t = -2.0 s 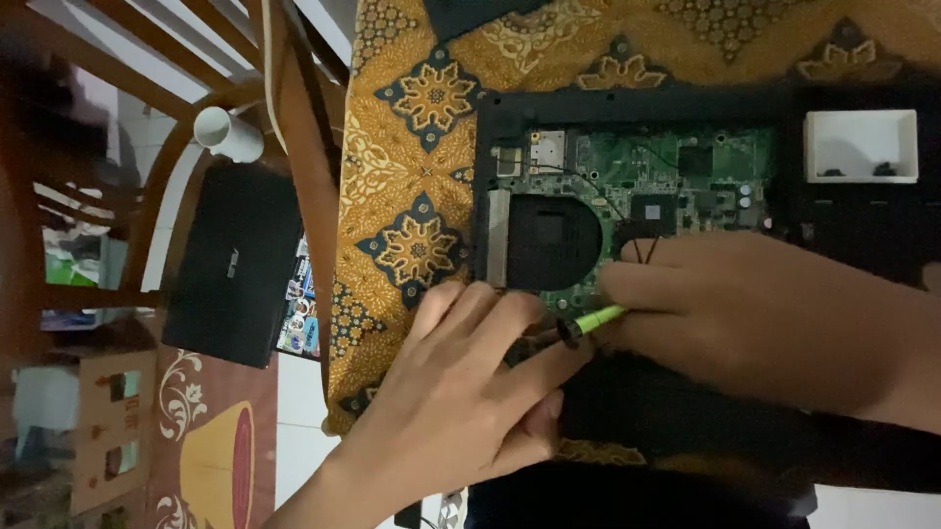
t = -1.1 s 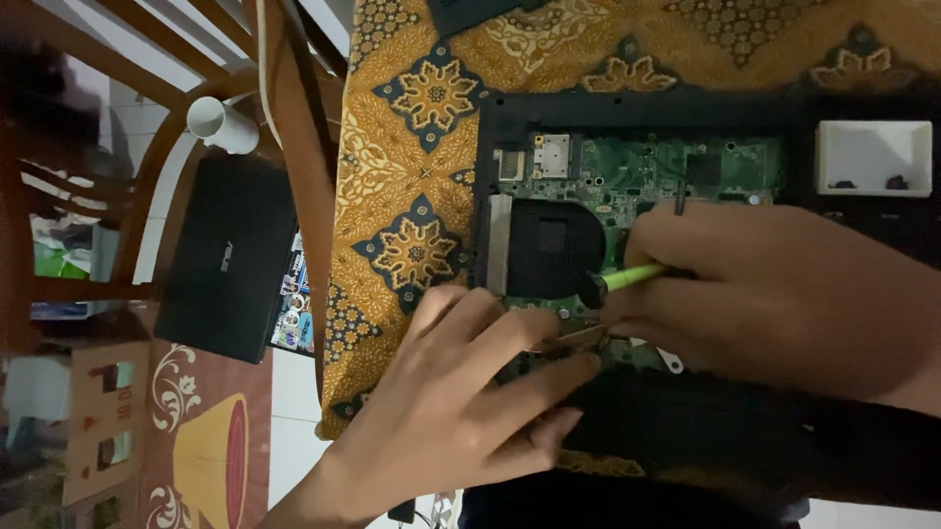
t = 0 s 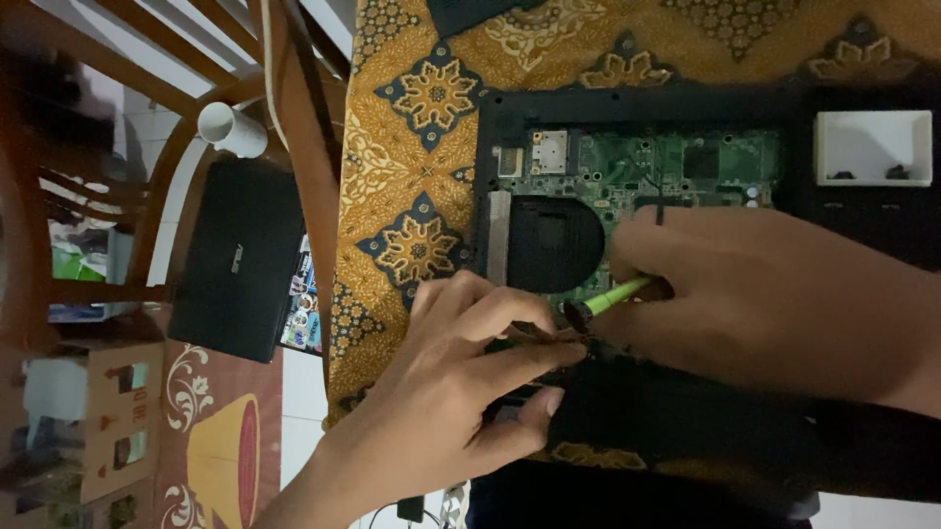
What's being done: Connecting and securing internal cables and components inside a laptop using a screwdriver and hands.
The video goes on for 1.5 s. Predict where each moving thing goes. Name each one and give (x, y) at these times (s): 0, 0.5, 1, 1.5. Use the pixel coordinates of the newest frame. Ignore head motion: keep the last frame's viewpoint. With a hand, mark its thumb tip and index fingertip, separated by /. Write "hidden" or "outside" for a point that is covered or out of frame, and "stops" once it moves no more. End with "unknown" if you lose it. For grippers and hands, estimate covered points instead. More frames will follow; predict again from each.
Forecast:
green screwdriver: (615, 295) (641, 297) (835, 278) (909, 208)
thin black cable: (659, 203) (685, 199) (710, 323) (710, 323)
left hand: (559, 386)/(583, 354) (563, 391)/(574, 359) (602, 392)/(619, 359) (638, 399)/(649, 353)
right hand: (624, 336)/(619, 324) (658, 347)/(659, 336) (820, 347)/(763, 323) (896, 264)/(830, 238)

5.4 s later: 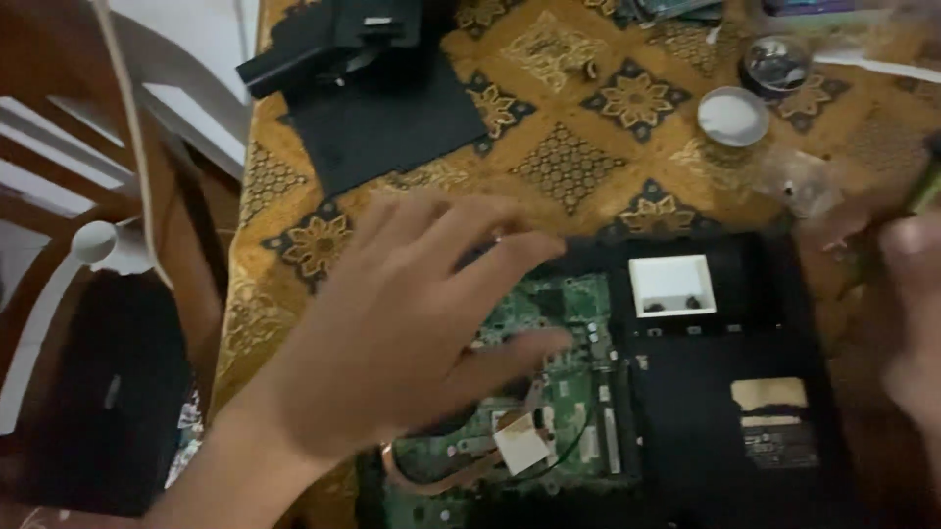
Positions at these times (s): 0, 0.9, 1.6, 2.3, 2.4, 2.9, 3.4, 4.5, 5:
green screwdriver: (919, 194) (741, 263) (788, 240) (406, 389) (405, 385) (409, 381) (418, 415) hidden hidden
left hand: (563, 333)/(558, 250) (565, 279)/(570, 231) (510, 222)/(531, 191) (422, 193)/(446, 187) (419, 189)/(443, 181) (415, 190)/(432, 193) (422, 188)/(445, 182) (417, 192)/(451, 188) (417, 196)/(450, 192)
right hand: (879, 221)/(816, 234) (740, 274)/(762, 213) (788, 217)/(741, 227) (418, 394)/(415, 295) (416, 396)/(417, 290) (413, 389)/(411, 293) (403, 427)/(392, 407) (365, 518)/(307, 491) outside

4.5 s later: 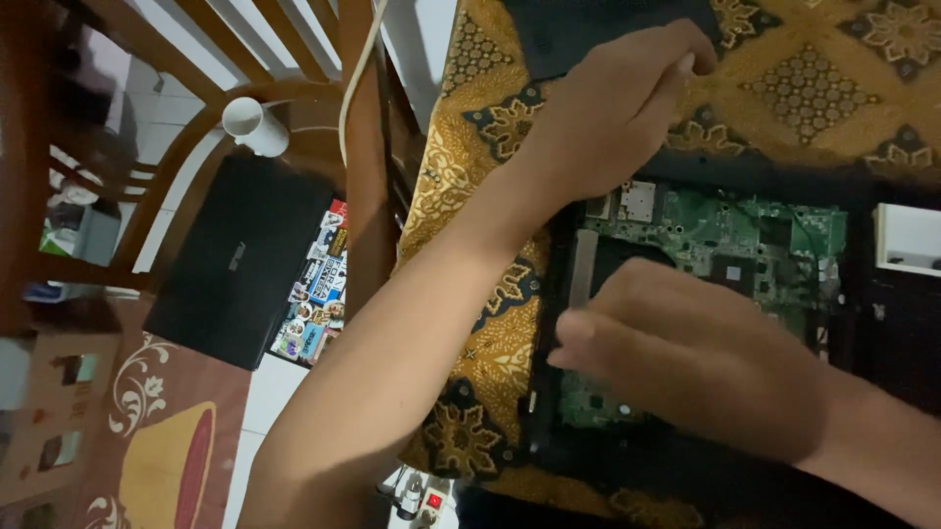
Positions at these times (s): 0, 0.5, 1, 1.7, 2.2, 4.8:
left hand: (691, 65)/(712, 74) (685, 72)/(706, 80) (683, 71)/(704, 79) (688, 75)/(708, 76) (688, 74)/(706, 73) (707, 138)/(687, 140)
right hand: (574, 381)/(536, 336) (592, 432)/(559, 360) (570, 383)/(548, 336) (557, 413)/(529, 358) (571, 388)/(580, 315) unknown

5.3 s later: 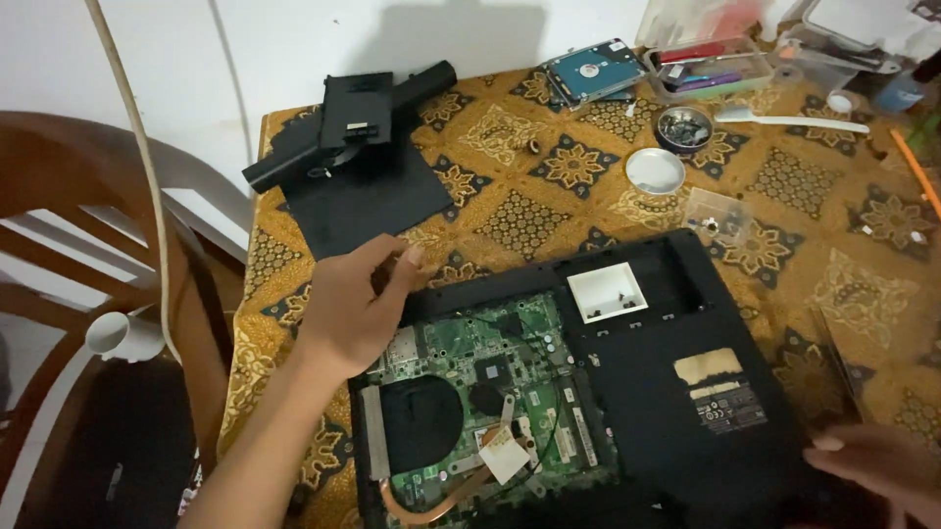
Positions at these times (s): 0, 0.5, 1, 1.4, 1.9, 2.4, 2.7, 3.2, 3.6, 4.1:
green screwdriver: hidden (800, 271) (700, 249) stops
small white screw tray: (607, 292) (607, 292) (607, 292) (607, 292) (607, 286) (613, 285) (617, 286) (637, 295) (679, 349) (691, 362)
left hand: (417, 252)/(421, 277) (405, 241)/(416, 279) (435, 254)/(406, 300) (440, 253)/(412, 302) (401, 274)/(388, 318) (394, 266)/(395, 309) (395, 265)/(388, 315) (393, 286)/(390, 321) (416, 328)/(408, 295) (413, 311)/(413, 290)
right hand: (810, 443)/(816, 439) (716, 321)/(681, 270) (668, 318)/(635, 251) (649, 315)/(630, 251) (635, 308)/(630, 246) (638, 303)/(634, 248) (641, 303)/(631, 241) (674, 314)/(651, 264) (733, 369)/(690, 298) (750, 358)/(715, 284)

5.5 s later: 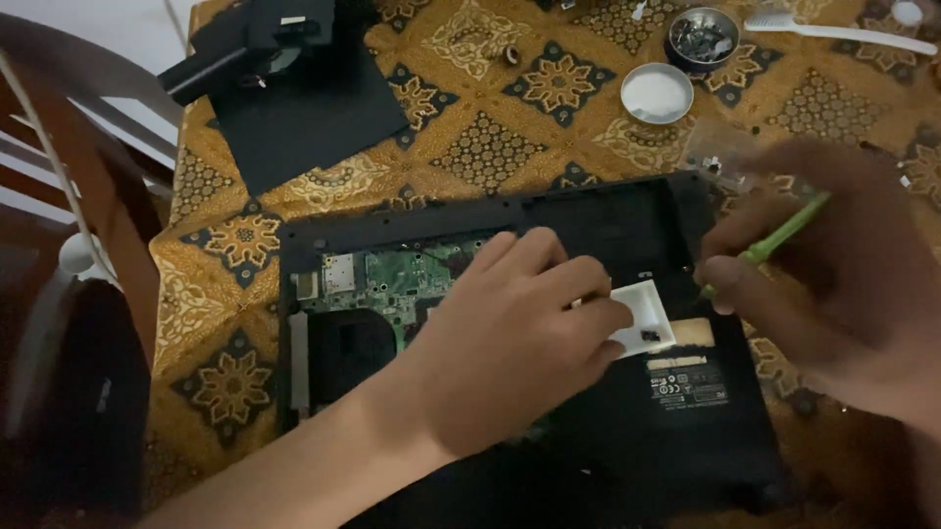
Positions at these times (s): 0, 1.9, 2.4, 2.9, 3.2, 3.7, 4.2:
green screwdriver: (772, 241) (684, 330) (593, 386) (487, 452) (514, 399) (591, 387) (637, 380)
small white screw tray: (635, 320) (596, 320) stops
left hand: (607, 351)/(613, 327) (538, 334)/(583, 363) (366, 490)/(438, 513) outside (256, 494)/(336, 473) (224, 487)/(319, 446) (260, 484)/(332, 455)
right hand: (717, 278)/(744, 163) (729, 324)/(706, 296) unknown

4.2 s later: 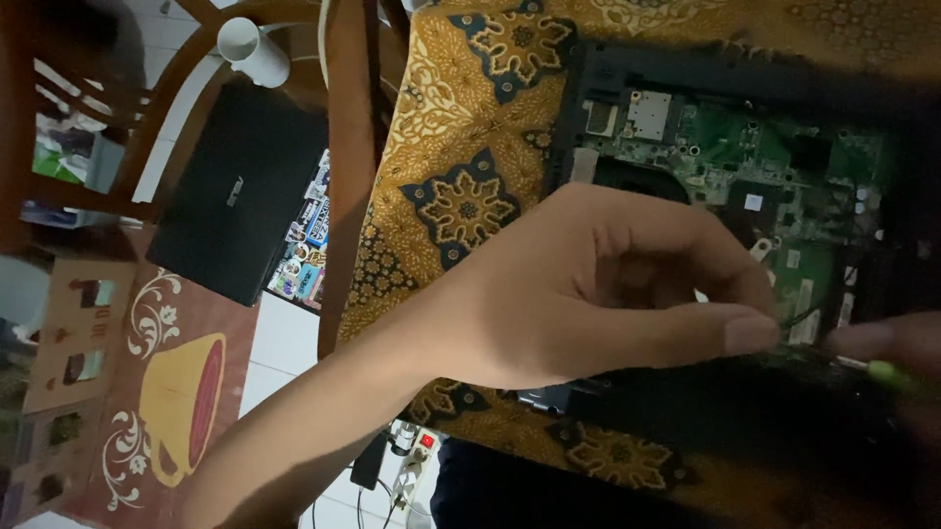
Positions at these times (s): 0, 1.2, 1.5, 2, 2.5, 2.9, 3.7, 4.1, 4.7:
green screwdriver: (885, 373) (851, 399) (907, 458) (798, 506) (767, 475) (759, 484) (747, 499) (752, 500) (762, 484)
left hand: (749, 329)/(779, 328) (731, 340)/(746, 324) (760, 412)/(755, 396) (741, 490)/(733, 463) (589, 405)/(669, 394) (481, 331)/(558, 307) (471, 324)/(557, 299) (468, 326)/(559, 300) (467, 332)/(555, 300)
right hand: (837, 351)/(831, 351) (832, 417)/(839, 347) (817, 457)/(797, 410) outside/(808, 494) outside/(792, 442) (782, 499)/(732, 427) outside/(720, 461) outside/(727, 467) outside/(755, 466)

